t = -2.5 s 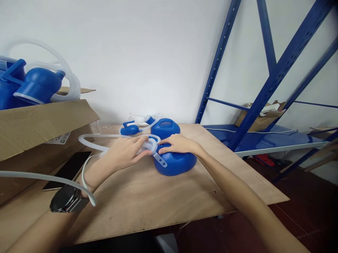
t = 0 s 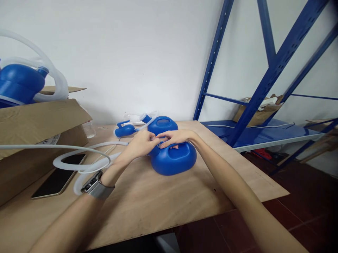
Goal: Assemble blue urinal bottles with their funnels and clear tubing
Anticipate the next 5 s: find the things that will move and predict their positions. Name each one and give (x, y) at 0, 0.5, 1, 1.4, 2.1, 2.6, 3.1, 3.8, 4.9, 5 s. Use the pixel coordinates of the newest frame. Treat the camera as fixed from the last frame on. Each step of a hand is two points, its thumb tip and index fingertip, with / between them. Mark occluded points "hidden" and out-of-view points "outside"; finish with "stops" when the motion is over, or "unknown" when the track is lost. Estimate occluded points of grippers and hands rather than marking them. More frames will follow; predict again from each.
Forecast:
clear tubing with cap: (63, 165) (65, 165) (63, 167) (63, 167) (60, 176) (58, 192) (56, 194) (59, 188) (61, 185) (61, 185)
left hand: (158, 140)/(152, 146) (160, 139)/(153, 147) (155, 141)/(155, 146) (163, 137)/(156, 141) (155, 140)/(156, 139) (157, 139)/(157, 138) (158, 138)/(156, 138) stops
right hand: (159, 148)/(153, 141) (158, 149)/(155, 146) (159, 149)/(158, 151) (158, 150)/(160, 151) (158, 149)/(152, 146) (159, 149)/(152, 144) (158, 148)/(154, 145) stops

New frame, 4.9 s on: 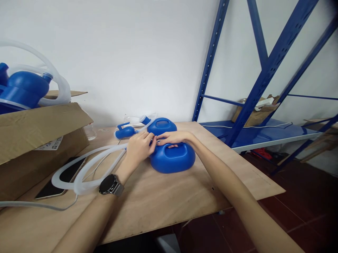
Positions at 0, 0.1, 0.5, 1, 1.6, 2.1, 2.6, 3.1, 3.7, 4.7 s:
blue urinal bottle: (173, 157) (173, 157) (173, 157) (173, 156) (177, 154) (194, 144) (205, 140) (195, 132) (174, 125) (156, 134)
clear tubing with cap: (64, 185) (65, 185) (64, 185) (64, 186) (68, 182) (96, 155) (118, 126) (133, 125) (117, 122) (108, 144)
blue funnel with handle: hidden hidden hidden hidden (135, 147) (143, 144) (146, 142) (152, 141) (163, 143) (179, 169)
left hand: (154, 137)/(152, 140) (154, 137)/(152, 140) (155, 137)/(152, 141) (155, 138)/(153, 141) (161, 155)/(166, 150) (154, 158)/(152, 161) (137, 150)/(133, 150) (145, 142)/(141, 135) (143, 136)/(145, 139) (164, 148)/(163, 152)
right hand: (155, 146)/(155, 145) (155, 145)/(155, 145) (154, 145)/(153, 143) (154, 145)/(153, 144) (159, 142)/(156, 138) (183, 132)/(179, 129) (197, 125)/(195, 122) (197, 117)/(192, 110) (180, 119)/(172, 106) (149, 154)/(153, 148)

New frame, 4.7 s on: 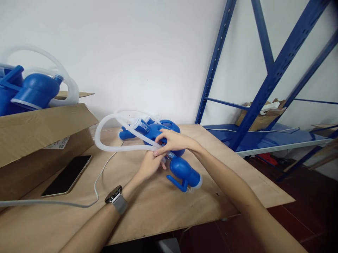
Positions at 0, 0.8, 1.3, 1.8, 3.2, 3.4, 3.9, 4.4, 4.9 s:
blue urinal bottle: (161, 136) (218, 107) (194, 131) stops
clear tubing with cap: (114, 144) (205, 95) (194, 117) (182, 129) (216, 139) stops
blue funnel with handle: (184, 172) (203, 140) (207, 145) (197, 154) stops
blue funnel with handle: (127, 134) (127, 134) (127, 134) (127, 134) (139, 149) (140, 148) (138, 152) (140, 154) (141, 154)
left hand: (168, 150)/(167, 155) (152, 150)/(153, 151) (153, 153)/(155, 153) (153, 153)/(154, 153) (123, 144)/(126, 142) (140, 151)/(136, 142) (143, 156)/(137, 148) (144, 154)/(138, 151) (142, 152)/(136, 145)
right hand: (154, 156)/(157, 150) (203, 108)/(206, 111) (192, 119)/(195, 122) (190, 123)/(196, 119) (155, 149)/(150, 142) (154, 151)/(150, 145) (140, 164)/(144, 145) stops

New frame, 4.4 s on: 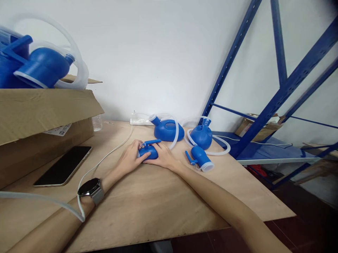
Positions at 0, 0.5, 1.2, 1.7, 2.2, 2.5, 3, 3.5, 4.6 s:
blue funnel with handle: (148, 151) (149, 151) (152, 146) (150, 148) (150, 151) (151, 147) (150, 148) (141, 141) (146, 148)
clear round funnel lid: (139, 151) (137, 149) (127, 144) hidden hidden hidden hidden hidden hidden
translucent funnel rim ring: hidden hidden (143, 146) (141, 149) (139, 152) (129, 156) (133, 149) (135, 153) hidden
left hand: (149, 151)/(143, 148) (147, 150)/(140, 141) (135, 142)/(129, 135) (147, 153)/(139, 158) (145, 155)/(133, 159) (136, 145)/(125, 151) (139, 147)/(138, 142) (136, 142)/(134, 138) (143, 154)/(140, 144)
right hand: (144, 162)/(148, 144) (144, 160)/(149, 143) (148, 153)/(153, 138) (147, 156)/(151, 141) (146, 160)/(148, 144) (148, 155)/(151, 140) (148, 156)/(152, 139) (153, 150)/(156, 140) (156, 140)/(158, 151)

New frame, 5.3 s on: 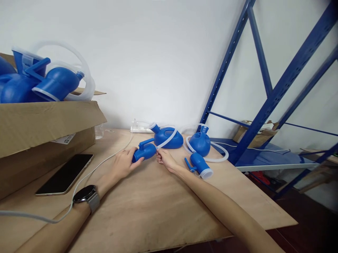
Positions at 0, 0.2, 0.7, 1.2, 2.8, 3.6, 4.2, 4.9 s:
blue urinal bottle: (168, 138) (168, 138) (168, 138) (168, 138) (168, 138) (164, 140) (168, 146) (170, 151)
blue funnel with handle: (145, 151) (144, 150) (143, 153) (148, 155) (145, 156) stops
clear tubing with cap: (175, 131) (173, 130) (174, 132) (179, 135) (180, 138) (144, 126) (140, 125) (137, 129)
right hand: (155, 148)/(159, 154) (156, 147)/(159, 153) (169, 139)/(170, 146) (167, 138)/(167, 146) (172, 140)/(181, 140) (150, 129)/(157, 127) (151, 133)/(161, 130) (148, 135)/(150, 131)

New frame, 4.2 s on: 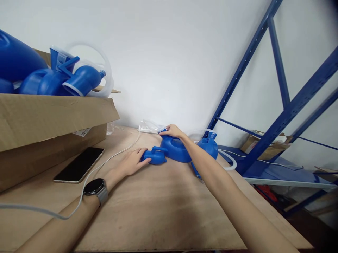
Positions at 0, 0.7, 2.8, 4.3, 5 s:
blue urinal bottle: (176, 148) (177, 153) (183, 151) stops
blue funnel with handle: (155, 157) (155, 157) (156, 164) (162, 162) (162, 164)
clear tubing with cap: (149, 124) (146, 128) (136, 135) stops
right hand: (159, 134)/(170, 132) (157, 135)/(159, 132) (153, 176)/(159, 151) (162, 172)/(162, 154) (160, 175)/(160, 155)

